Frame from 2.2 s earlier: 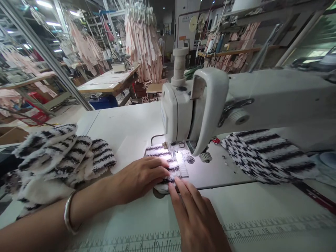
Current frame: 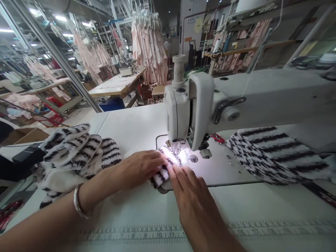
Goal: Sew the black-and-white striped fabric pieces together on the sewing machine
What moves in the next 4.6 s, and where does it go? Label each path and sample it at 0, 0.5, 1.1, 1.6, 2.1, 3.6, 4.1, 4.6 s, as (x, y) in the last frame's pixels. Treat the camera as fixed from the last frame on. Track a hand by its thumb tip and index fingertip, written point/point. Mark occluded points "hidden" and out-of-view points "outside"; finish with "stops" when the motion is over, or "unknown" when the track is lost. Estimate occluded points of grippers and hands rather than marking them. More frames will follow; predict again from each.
black-and-white striped fabric piece with white backing: (163, 169) (171, 169) (169, 166) (166, 157) (162, 142) hidden (163, 198) (176, 184)
left hand: (160, 169)/(169, 169) (170, 176)/(175, 174) (169, 188)/(173, 187) (174, 180)/(179, 175) (167, 159)/(170, 159) unknown
right hand: (185, 190)/(168, 171) (204, 176)/(176, 166) (213, 208)/(182, 179) (201, 188)/(181, 171) (203, 183)/(178, 163) unknown

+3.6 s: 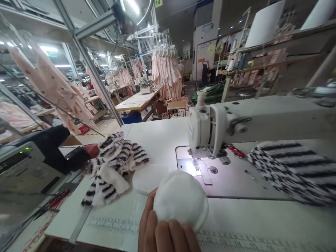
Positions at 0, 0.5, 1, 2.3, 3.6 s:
black-and-white striped fabric piece with white backing: hidden (188, 199) (199, 188) (191, 170) (190, 169)

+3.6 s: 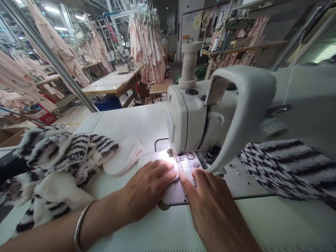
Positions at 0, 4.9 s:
black-and-white striped fabric piece with white backing: (169, 170) (7, 155)
left hand: (170, 182)/(178, 180) outside

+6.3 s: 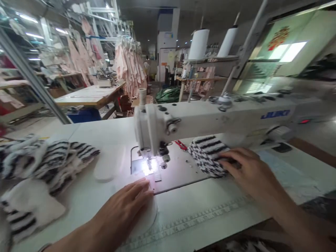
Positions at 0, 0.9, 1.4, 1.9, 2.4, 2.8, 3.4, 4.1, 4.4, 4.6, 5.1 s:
black-and-white striped fabric piece: (213, 150) (139, 228) (119, 220) (129, 204) (133, 205) (135, 220) (134, 213) (136, 219) (136, 216) (137, 216) (144, 204)
white oval fabric piece: (141, 210) (149, 218) (149, 218) hidden hidden hidden hidden hidden hidden hidden hidden
black-and-white striped fabric piece: hidden (212, 189) (232, 158) (218, 153) stops
left hand: (145, 203)/(157, 194) (134, 209)/(140, 189) (119, 212)/(125, 182) (125, 189)/(121, 162) (128, 189)/(129, 169) (130, 192)/(134, 181) (132, 185)/(129, 188) (134, 185)/(130, 190) (134, 184)/(129, 190) (134, 184)/(130, 187) (138, 204)/(151, 183)
right hand: (226, 156)/(223, 158) (185, 206)/(182, 184) (231, 157)/(233, 154) (151, 205)/(149, 180) (149, 199)/(141, 193) (153, 219)/(142, 204) (153, 212)/(144, 197) (158, 220)/(145, 200) (159, 217)/(146, 199) (160, 216)/(148, 199) (159, 205)/(148, 187)

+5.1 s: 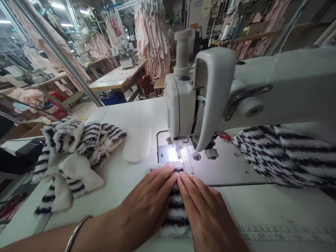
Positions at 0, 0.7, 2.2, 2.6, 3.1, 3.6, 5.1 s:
black-and-white striped fabric piece: (174, 200) (175, 179) (169, 159) (165, 151) (163, 152) (169, 160) (169, 161)
left hand: (167, 197)/(182, 179) (167, 175)/(180, 160) (168, 173)/(177, 173) (168, 162)/(177, 161) (169, 159)/(174, 161) (168, 163)/(176, 159) (175, 182)/(183, 178)
right hand: (193, 204)/(178, 180) (195, 181)/(177, 164) (191, 201)/(172, 180) (198, 185)/(174, 169) (193, 186)/(174, 164) (207, 176)/(179, 164) (205, 205)/(181, 177)

